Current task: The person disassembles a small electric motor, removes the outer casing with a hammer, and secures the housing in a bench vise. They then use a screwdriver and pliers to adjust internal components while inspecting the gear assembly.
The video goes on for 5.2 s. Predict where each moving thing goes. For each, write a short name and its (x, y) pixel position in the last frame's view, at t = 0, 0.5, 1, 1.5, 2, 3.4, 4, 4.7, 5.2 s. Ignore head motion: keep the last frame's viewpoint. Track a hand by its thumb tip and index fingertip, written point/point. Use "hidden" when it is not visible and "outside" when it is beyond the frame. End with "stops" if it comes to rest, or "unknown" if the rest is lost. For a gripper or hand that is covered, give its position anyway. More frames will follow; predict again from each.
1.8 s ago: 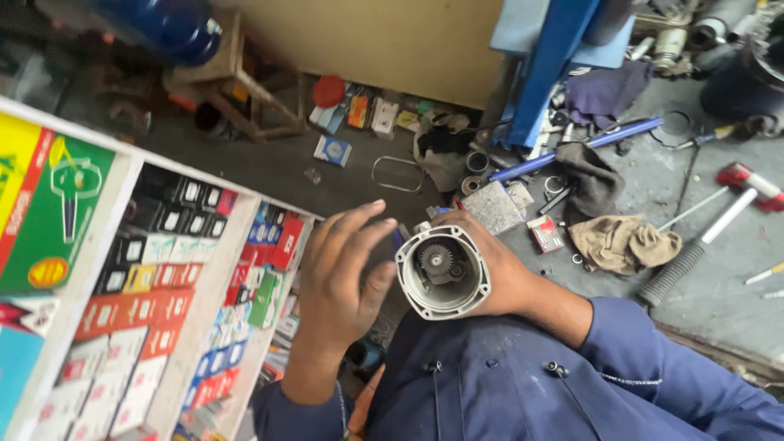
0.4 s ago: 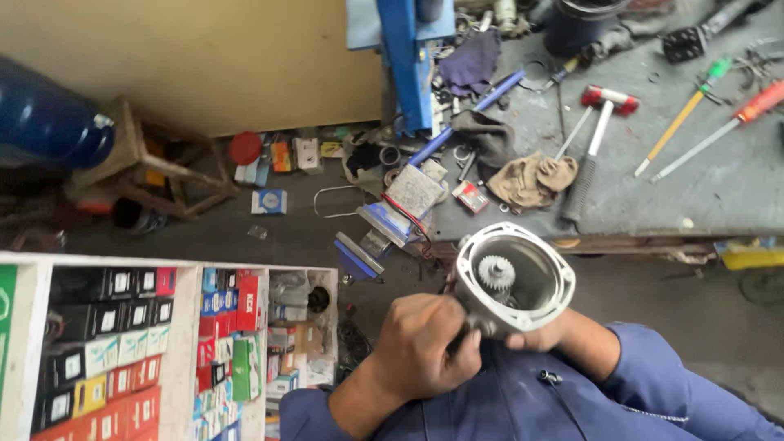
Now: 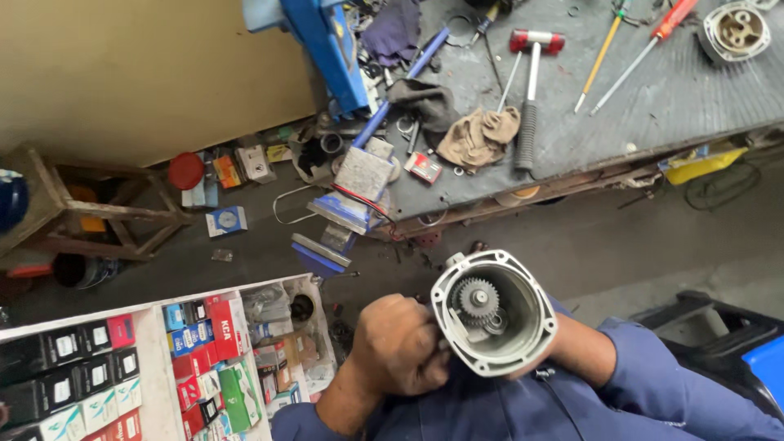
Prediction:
silver gear housing: (492, 312) (551, 257) (640, 214) (644, 220) (645, 215) (644, 191) (646, 187) (640, 198) (634, 207)
left hand: (455, 352)/(434, 334) (517, 284)/(496, 283) (654, 232)/(644, 191) (646, 208)/(664, 184) (656, 208)/(675, 184) (589, 193)/(600, 210) (599, 195)/(589, 207) (655, 204)/(655, 130) (655, 199)/(631, 147)
right hand: (486, 376)/(451, 352) (525, 300)/(514, 233) (607, 259)/(625, 171) (617, 262)/(601, 175) (618, 261)/(603, 172) (610, 204)/(607, 151) (631, 226)/(648, 140) (611, 247)/(608, 162) (612, 254)/(606, 175)

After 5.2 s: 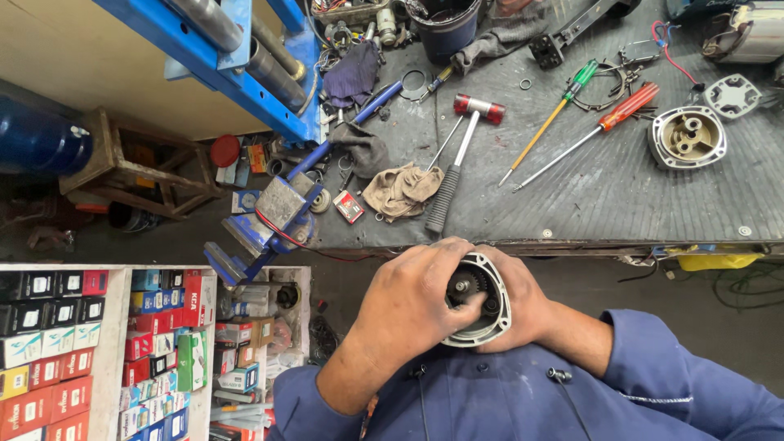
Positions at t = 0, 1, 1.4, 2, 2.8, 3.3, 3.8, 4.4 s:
silver gear housing: (474, 300) (472, 307) (463, 304) (424, 289) (326, 284) (307, 285) (349, 292) (385, 249)
left hand: (479, 300)/(465, 244) (475, 309)/(461, 256) (454, 311)/(448, 252) (410, 296)/(408, 236) (312, 289)/(323, 232) (273, 286)/(293, 230) (278, 296)/(276, 267) (331, 268)/(316, 259)
right hand: (465, 338)/(467, 261) (466, 346)/(461, 268) (458, 339)/(453, 266) (424, 323)/(419, 250) (329, 318)/(343, 247) (311, 317)/(337, 257) (330, 316)/(322, 291) (361, 292)/(364, 246)

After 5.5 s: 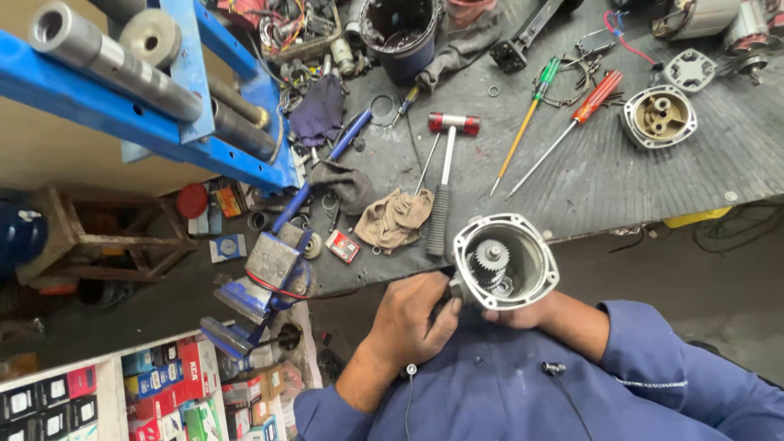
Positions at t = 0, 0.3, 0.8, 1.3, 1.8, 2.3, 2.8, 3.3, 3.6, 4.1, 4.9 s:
silver gear housing: (502, 262) (491, 274) (479, 266) (488, 287) (511, 272) (530, 251) (495, 310) (485, 317) (485, 310) (492, 325) (496, 325)
left hand: (458, 304)/(443, 297) (454, 319)/(437, 316) (443, 299)/(432, 302) (453, 316)/(440, 321) (475, 308)/(456, 316) (499, 290)/(481, 301) (483, 323)/(474, 277) (491, 308)/(481, 253) (483, 312)/(479, 240) (475, 304)/(499, 231) (486, 289)/(536, 226)
right hand: (472, 317)/(453, 275) (471, 332)/(446, 304) (466, 317)/(471, 240) (473, 336)/(474, 258) (499, 328)/(470, 271) (531, 300)/(497, 224) (497, 352)/(483, 269) (483, 349)/(467, 273) (481, 344)/(474, 263) (488, 350)/(467, 279) (486, 346)/(464, 279)

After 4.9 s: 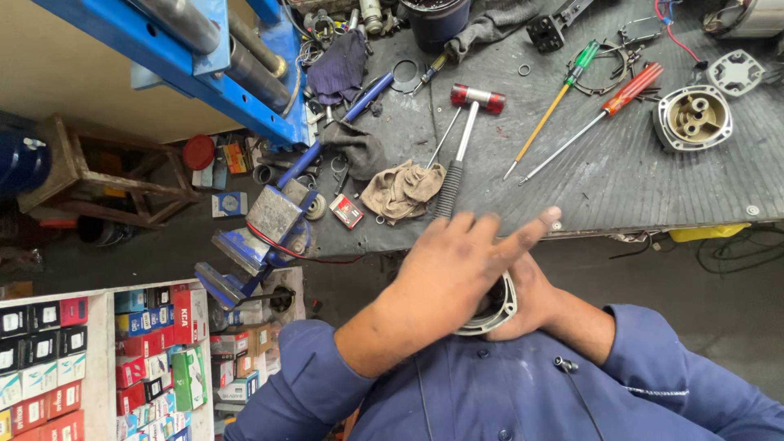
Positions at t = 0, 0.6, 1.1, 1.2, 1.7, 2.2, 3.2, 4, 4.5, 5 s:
silver gear housing: (492, 306) (488, 303) (481, 305) (479, 305) (458, 295) (398, 290) (206, 283) (182, 279) (188, 281) (189, 284)
metal vise handle: hidden hidden hidden hidden hidden hidden (272, 305) (248, 291) (252, 291) (252, 299)
left hand: (488, 268)/(552, 207) (480, 299)/(514, 216) (475, 304)/(509, 216) (471, 301)/(510, 216) (444, 306)/(477, 222) (387, 281)/(386, 217) (262, 268)/(276, 287) (229, 276)/(242, 249) (262, 289)/(269, 257) (279, 309)/(285, 310)
right hand: (478, 327)/(465, 258) (476, 324)/(468, 255) (474, 329)/(463, 258) (474, 329)/(465, 254) (464, 330)/(462, 246) (414, 326)/(398, 249) (180, 285)/(190, 248) (159, 277)/(169, 242) (161, 276)/(173, 244) (176, 318)/(178, 240)

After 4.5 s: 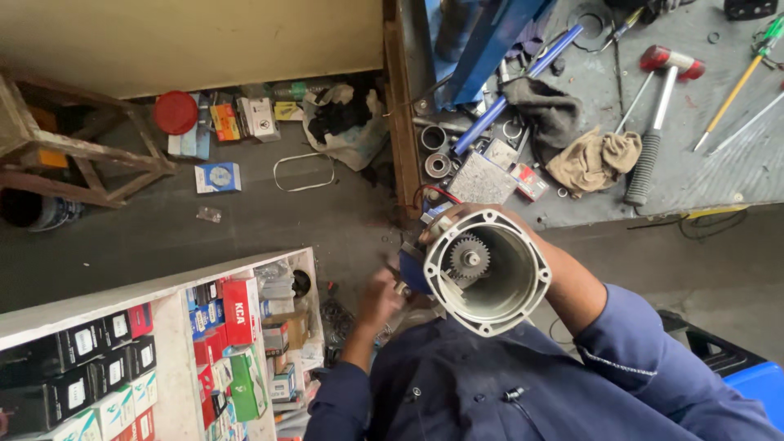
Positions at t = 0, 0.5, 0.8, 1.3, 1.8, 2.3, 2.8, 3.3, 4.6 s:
silver gear housing: (486, 272) (479, 273) (477, 278) (484, 281) (483, 281) (476, 279) (448, 301) (466, 316) (477, 282)
metal vise handle: (397, 278) (404, 287) (354, 259) (399, 285) (397, 278) (386, 247) hidden hidden hidden
left hand: (412, 274)/(411, 238) (446, 296)/(447, 296) (367, 271)/(371, 232) (406, 256)/(410, 277) (404, 236)/(423, 232) (385, 221)/(396, 219) (371, 284)/(363, 253) (502, 348)/(456, 282) (494, 360)/(463, 263)
right hand: (449, 267)/(423, 224) (479, 319)/(436, 219) (470, 330)/(424, 231) (466, 347)/(413, 206) (463, 357)/(408, 194) (479, 350)/(422, 218) (441, 321)/(438, 250) (453, 298)/(456, 257) (531, 292)/(551, 212)

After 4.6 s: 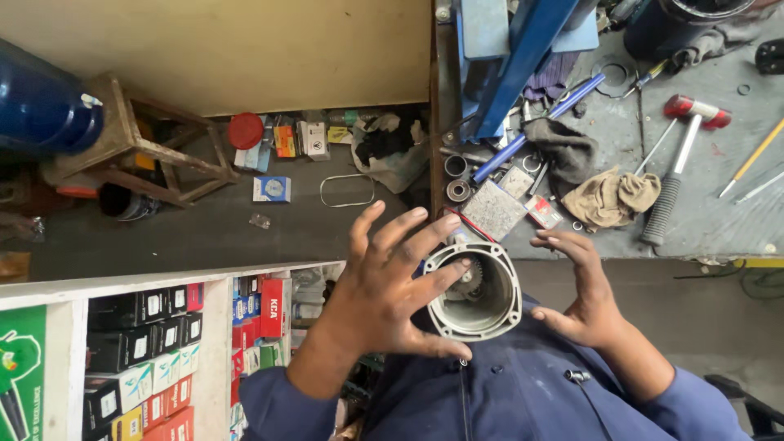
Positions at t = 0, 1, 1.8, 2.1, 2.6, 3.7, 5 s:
silver gear housing: (472, 290) (446, 278) stops
beige rag: (610, 198) (633, 204) outside outside outside outside outside
left hand: (475, 356)/(457, 270) (670, 355)/(684, 303) outside outside outside outside outside
right hand: (528, 311)/(549, 238) (662, 212)/(662, 198) outside outside outside outside outside

